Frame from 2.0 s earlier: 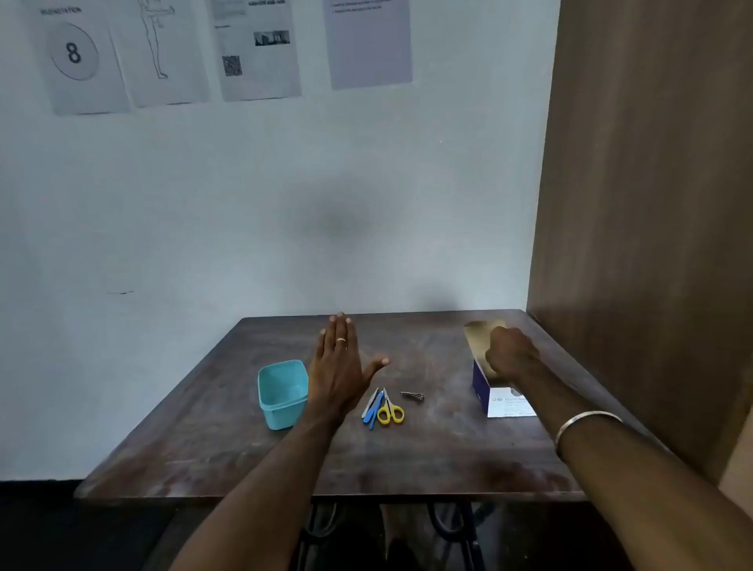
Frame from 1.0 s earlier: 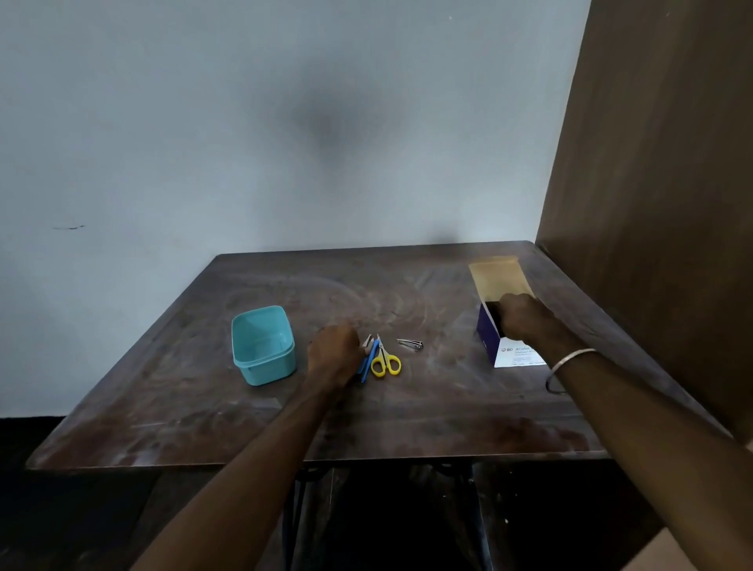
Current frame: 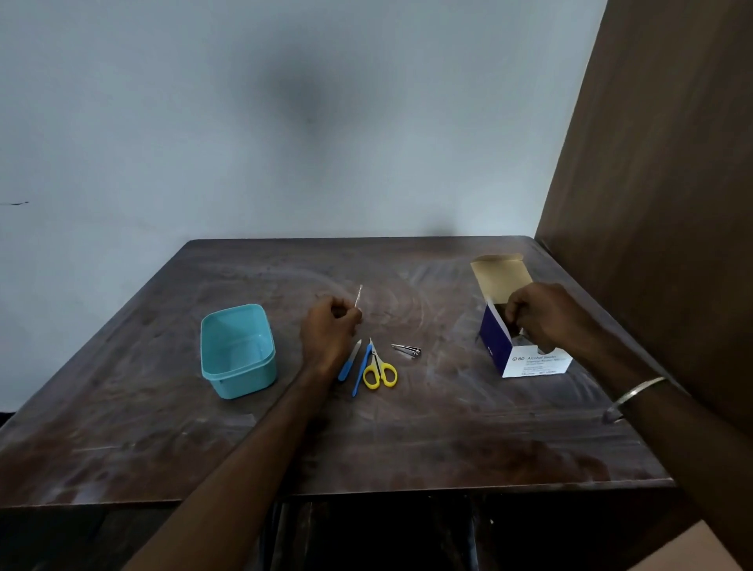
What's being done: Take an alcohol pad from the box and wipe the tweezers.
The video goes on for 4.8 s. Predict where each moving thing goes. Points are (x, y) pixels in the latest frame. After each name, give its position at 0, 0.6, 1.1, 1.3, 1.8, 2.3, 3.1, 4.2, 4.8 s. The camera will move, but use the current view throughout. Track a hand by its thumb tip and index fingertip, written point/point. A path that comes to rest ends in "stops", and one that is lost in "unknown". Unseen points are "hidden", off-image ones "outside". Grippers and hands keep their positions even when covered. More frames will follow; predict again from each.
metal tweezers: (356, 301) (346, 313) (350, 297) (357, 296) (371, 297) (379, 306) (379, 308) (373, 303) (373, 304)
white alcohol pad: hidden (519, 305) (433, 265) (392, 284) (372, 299) (373, 295) (373, 299) (375, 312) (380, 316)
left hand: (354, 311)/(357, 311) (337, 317)/(341, 312) (348, 301)/(339, 283) (355, 294)/(350, 281) (363, 284)/(367, 288) (365, 284)/(368, 288) (363, 283)/(369, 287) (358, 281)/(361, 288) (361, 284)/(362, 289)
right hand: (532, 324)/(513, 327) (521, 308)/(508, 305) (430, 265)/(428, 247) (391, 285)/(391, 277) (370, 296)/(373, 292) (371, 289)/(373, 295) (371, 296)/(371, 296) (371, 315)/(368, 295) (375, 316)/(371, 298)

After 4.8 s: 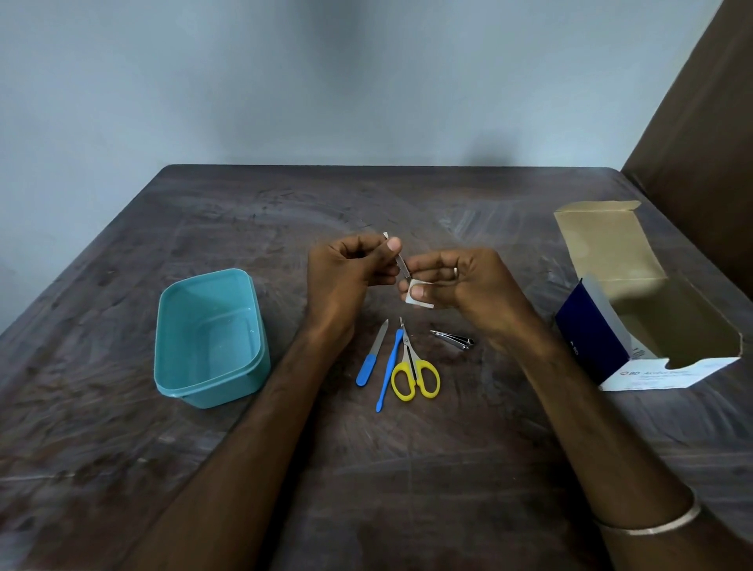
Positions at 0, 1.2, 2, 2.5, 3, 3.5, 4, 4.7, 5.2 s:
metal tweezers: (402, 264) (406, 265) (408, 265) (412, 263) (415, 266) (431, 240) (439, 247) stops
white alcohol pad: (418, 293) (414, 278) (417, 285) (418, 270) (417, 270) (430, 252) (433, 245) (440, 242) (469, 225)
left hand: (391, 244)/(392, 250) (386, 243)/(398, 247) (391, 251)/(406, 248) (396, 250)/(409, 248) (402, 244)/(407, 245) (392, 239)/(396, 233) (421, 263)/(426, 252) (414, 261)/(421, 250) (407, 260)/(413, 247)
right hand: (410, 293)/(406, 266) (409, 277)/(407, 269) (414, 282)/(406, 268) (415, 266)/(409, 269) (416, 264)/(410, 267) (432, 245)/(426, 242) (438, 242)/(440, 238) (446, 237)/(451, 234) (477, 225)/(481, 213)

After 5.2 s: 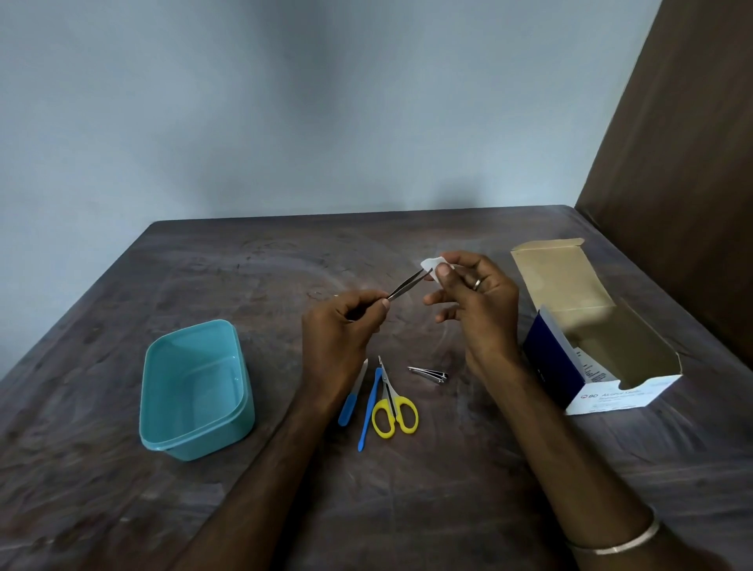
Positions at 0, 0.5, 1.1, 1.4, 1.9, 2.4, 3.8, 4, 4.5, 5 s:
metal tweezers: (408, 284) (410, 286) (403, 302) (405, 302) (413, 292) (416, 294) (411, 292) (410, 291) (412, 291) (404, 284)
white alcohol pad: (434, 267) (407, 287) (400, 302) (404, 302) (412, 299) (414, 298) (432, 277) (420, 285) (405, 299) (396, 298)
left hand: (380, 302)/(385, 290) (382, 301)/(389, 287) (386, 306)/(391, 292) (388, 307)/(393, 294) (389, 310)/(397, 305) (384, 313)/(397, 305) (381, 311)/(391, 304) stops
right hand: (441, 267)/(443, 257) (416, 289)/(413, 259) (408, 304)/(399, 295) (412, 301)/(403, 297) (402, 304)/(404, 279) (411, 293)/(431, 259) (426, 276)/(455, 259) (415, 285)/(443, 263) (398, 298)/(428, 267) (396, 310)/(408, 249)

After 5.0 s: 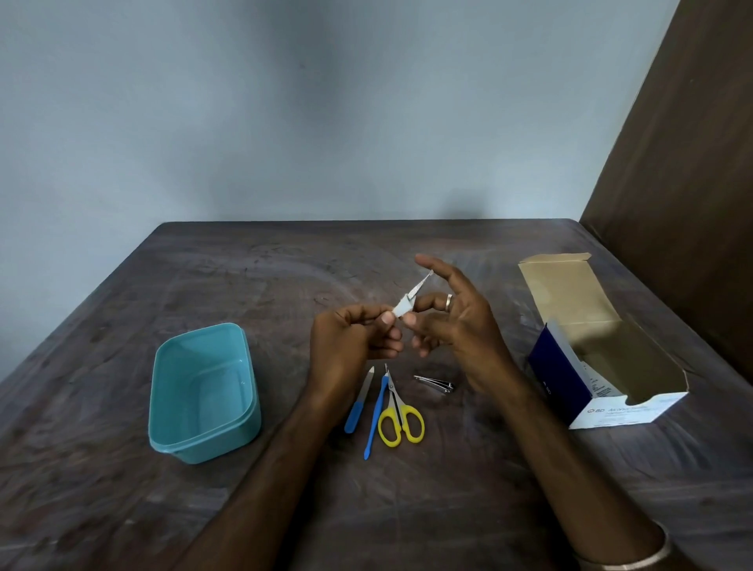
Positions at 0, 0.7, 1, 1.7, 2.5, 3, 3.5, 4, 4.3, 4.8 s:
metal tweezers: (413, 293) (437, 312) (436, 312) (424, 297) (440, 316) (423, 298) (422, 295) (414, 295) (418, 297) (417, 305)
white alcohol pad: (405, 306) (423, 324) (420, 322) (412, 307) (422, 327) (427, 308) (423, 304) (414, 305) (421, 297) (436, 281)
left hand: (387, 316)/(396, 315) (401, 339)/(414, 336) (400, 336)/(412, 333) (394, 320)/(403, 321) (408, 346)/(416, 350) (402, 331)/(414, 332) (407, 324)/(417, 323) (400, 322)/(406, 312) (399, 325)/(406, 316) (398, 328)/(405, 323)
right hand: (405, 318)/(418, 258) (425, 332)/(409, 305) (421, 326)/(415, 316) (413, 307)/(421, 275) (416, 332)/(413, 322) (417, 318)/(422, 319) (412, 316)/(425, 314) (408, 313)/(414, 315) (417, 304)/(421, 306) (434, 288)/(430, 288)

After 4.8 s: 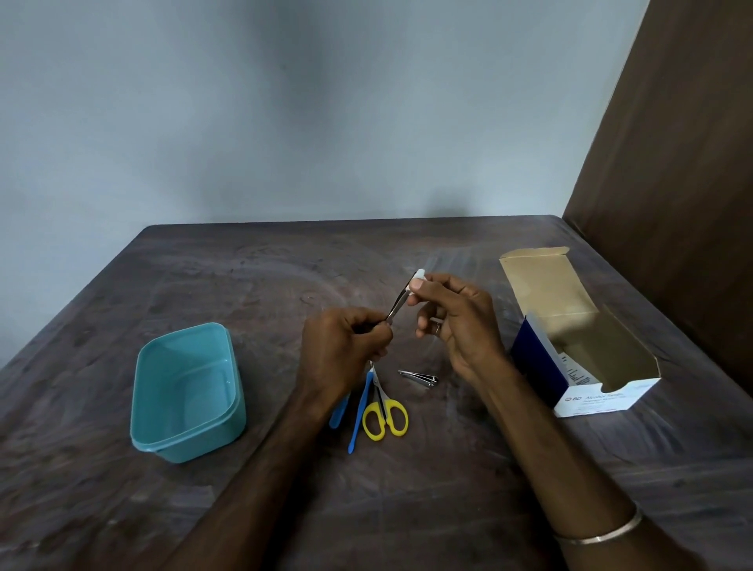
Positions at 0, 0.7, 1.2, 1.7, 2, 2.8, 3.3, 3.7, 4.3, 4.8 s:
metal tweezers: (400, 300) (400, 291) (403, 294) (397, 293) (393, 289) (397, 283) (400, 287) (396, 282) (392, 287) (390, 301)
white alcohol pad: (418, 277) (404, 288) (423, 273) (405, 287) (390, 300) (412, 281) (402, 271) (390, 292) (398, 297) (403, 304)
left hand: (381, 324)/(388, 318) (379, 318)/(386, 312) (380, 318)/(386, 311) (375, 318)/(385, 313) (378, 313)/(387, 311) (375, 312)/(385, 313) (378, 315)/(389, 317) (375, 310)/(386, 308) (372, 302)/(370, 292) (360, 296)/(357, 281)
right hand: (415, 284)/(412, 284) (402, 293)/(403, 299) (419, 277)/(416, 278) (401, 293)/(402, 300) (385, 307)/(389, 310) (412, 286)/(416, 271) (412, 276)/(401, 268) (391, 298)/(386, 291) (399, 300)/(397, 290) (401, 303)/(399, 291)

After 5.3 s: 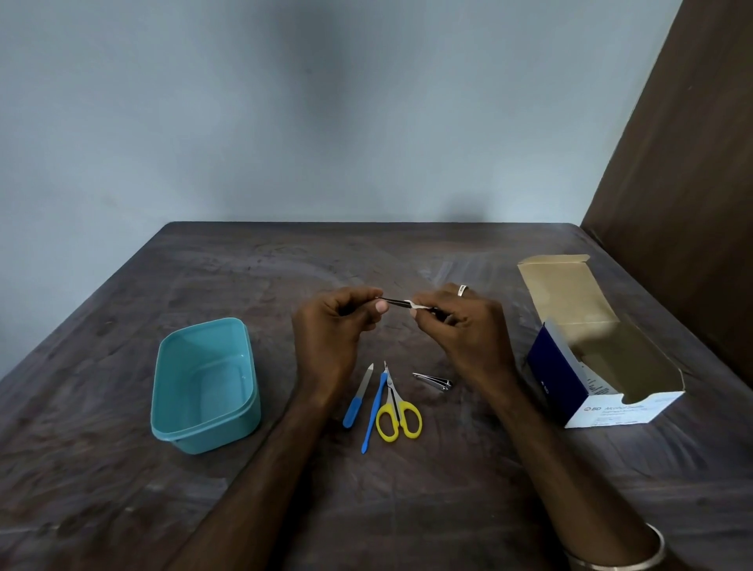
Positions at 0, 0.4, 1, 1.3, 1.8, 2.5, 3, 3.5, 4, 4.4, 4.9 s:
metal tweezers: (408, 305) (407, 314) (392, 303) (375, 291) (396, 321) (407, 331) (412, 324) stops
white alcohol pad: (420, 306) (415, 314) (408, 311) (420, 298) (407, 297) (414, 305) (415, 302) (415, 304) (416, 301) (413, 302) (407, 304)
left hand: (381, 302)/(379, 288) (388, 318)/(389, 305) (387, 304)/(383, 295) (371, 295)/(375, 291) (391, 314)/(405, 308) (404, 320)/(415, 329) (409, 326)/(418, 329) (405, 328)/(420, 340) (411, 331)/(418, 328) (401, 329)/(416, 331) (407, 327)/(422, 330)
right hand: (418, 305)/(413, 294) (417, 311)/(410, 302) (401, 316)/(402, 303) (418, 296)/(419, 292) (415, 298)/(405, 298) (414, 305)/(410, 306) (415, 297)/(410, 302) (418, 301)/(408, 304) (417, 299)/(414, 299) (417, 302)/(412, 299) (413, 309)/(407, 308)

